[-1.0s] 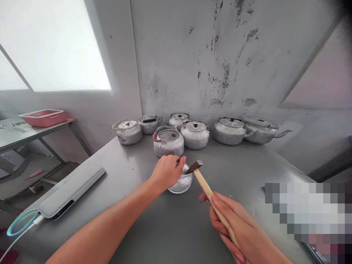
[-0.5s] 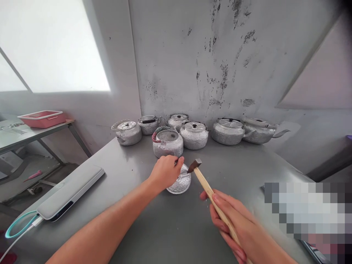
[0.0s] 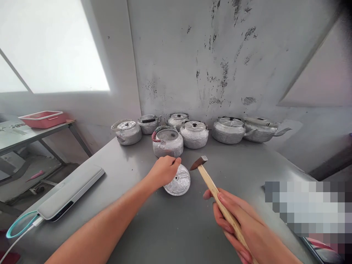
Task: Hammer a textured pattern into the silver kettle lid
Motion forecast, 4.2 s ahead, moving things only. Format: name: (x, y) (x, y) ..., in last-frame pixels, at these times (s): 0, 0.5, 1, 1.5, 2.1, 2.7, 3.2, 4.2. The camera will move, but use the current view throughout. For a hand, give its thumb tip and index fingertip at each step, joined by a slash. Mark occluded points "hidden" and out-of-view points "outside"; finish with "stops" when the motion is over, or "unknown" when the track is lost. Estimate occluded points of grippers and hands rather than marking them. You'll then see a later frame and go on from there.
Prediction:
wooden-handled hammer: (219, 200) (216, 209) (214, 210) (210, 207) (215, 204) (216, 203) (214, 205) (209, 183)
round silver kettle lid: (178, 180) (179, 181) (181, 187) (181, 188) (182, 188) (181, 188) (181, 187) (180, 192)
left hand: (180, 158)/(175, 174) (182, 193)/(189, 171) (189, 206)/(186, 176) (189, 207)/(186, 176) (191, 207)/(185, 176) (189, 207)/(184, 176) (186, 204)/(188, 178) (188, 205)/(184, 183)
right hand: (217, 189)/(208, 201) (211, 200)/(205, 208) (209, 201)/(211, 219) (209, 203)/(205, 216) (210, 198)/(205, 210) (215, 196)/(208, 207) (213, 199)/(209, 214) (208, 185)/(209, 196)

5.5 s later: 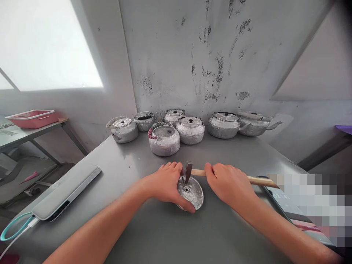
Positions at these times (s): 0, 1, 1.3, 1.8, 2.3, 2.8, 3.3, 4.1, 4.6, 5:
wooden-handled hammer: (212, 174) (210, 174) (210, 172) (212, 171) (214, 176) (218, 183) (216, 191) (213, 194) (213, 192) (222, 190)
round silver kettle lid: (190, 193) (189, 194) (190, 194) (189, 194) (188, 192) (187, 186) stops
left hand: (195, 213)/(182, 182) (192, 211)/(182, 182) (193, 211)/(182, 182) (192, 211)/(181, 182) (186, 211)/(186, 178) (188, 200)/(191, 168) (191, 201)/(189, 172) (192, 200)/(188, 176) stops

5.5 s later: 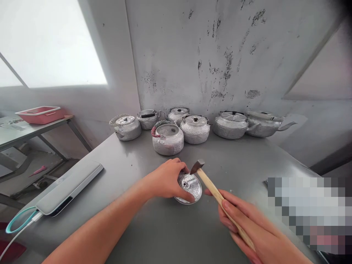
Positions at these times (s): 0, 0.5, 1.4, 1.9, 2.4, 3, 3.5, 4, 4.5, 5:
wooden-handled hammer: (219, 199) (220, 200) (217, 200) (239, 191) (236, 186) (227, 183) (221, 175) (219, 184) (214, 175) (217, 186)
left hand: (196, 203)/(190, 177) (196, 203)/(189, 177) (197, 203)/(190, 176) (198, 186)/(186, 169) (182, 202)/(193, 168) (182, 179)/(188, 167) (182, 174)/(187, 169) (182, 177)/(188, 170) (186, 197)/(190, 169) (186, 198)/(191, 171)
right hand: (218, 198)/(220, 217) (218, 198)/(213, 211) (220, 197)/(214, 208) (233, 186)/(220, 185) (234, 191)/(225, 179) (231, 194)/(219, 185) (223, 180)/(214, 180) (217, 186)/(218, 193) (212, 176)/(213, 185) (215, 186)/(220, 196)

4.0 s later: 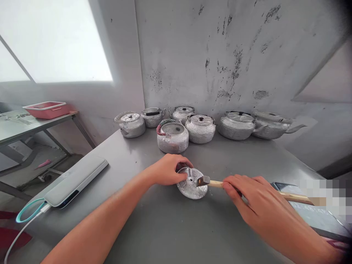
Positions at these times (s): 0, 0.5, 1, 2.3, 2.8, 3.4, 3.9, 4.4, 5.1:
wooden-handled hammer: (225, 185) (220, 176) (224, 186) (228, 180) (223, 183) (226, 188) (224, 189) (222, 191) (238, 183)
left hand: (187, 177)/(193, 169) (192, 196)/(196, 169) (192, 197)/(196, 171) (192, 200)/(195, 172) (194, 202)/(195, 172) (193, 201)/(195, 172) (193, 201)/(195, 172) (193, 201)/(195, 172) (185, 192)/(200, 171)
right hand: (224, 187)/(224, 194) (219, 176)/(219, 185) (222, 186)/(226, 197) (218, 177)/(227, 181) (216, 175)/(225, 185) (216, 186)/(219, 181) (222, 180)/(229, 193) (224, 177)/(235, 198) (241, 195)/(242, 202)

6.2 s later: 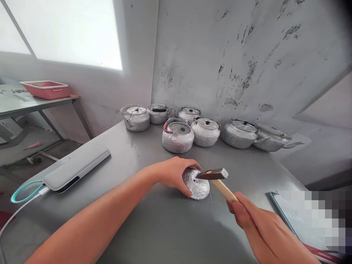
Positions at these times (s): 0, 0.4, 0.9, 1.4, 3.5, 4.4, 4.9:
wooden-handled hammer: (233, 200) (235, 192) (231, 202) (218, 207) hidden (236, 190) (234, 194)
left hand: (192, 198)/(201, 172) (193, 200)/(202, 172) (188, 197)/(200, 168) (188, 194)/(198, 172) (201, 201)/(197, 167) (192, 188)/(198, 173) (198, 195)/(200, 181)
right hand: (227, 207)/(233, 226) (233, 186)/(227, 199) (230, 190)/(220, 204) (218, 203)/(216, 224) unknown

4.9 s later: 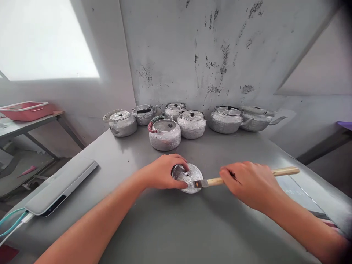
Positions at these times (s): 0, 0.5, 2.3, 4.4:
wooden-handled hammer: (224, 180) (223, 184) (251, 164) (226, 167)
round silver kettle lid: (188, 177) (189, 178) (191, 175) (181, 165)
left hand: (189, 189)/(190, 174) (189, 189)/(190, 175) (191, 181)/(194, 157) (179, 166)/(180, 150)
right hand: (227, 174)/(237, 187) (223, 174)/(236, 188) (244, 167)/(236, 179) (220, 165)/(222, 179)

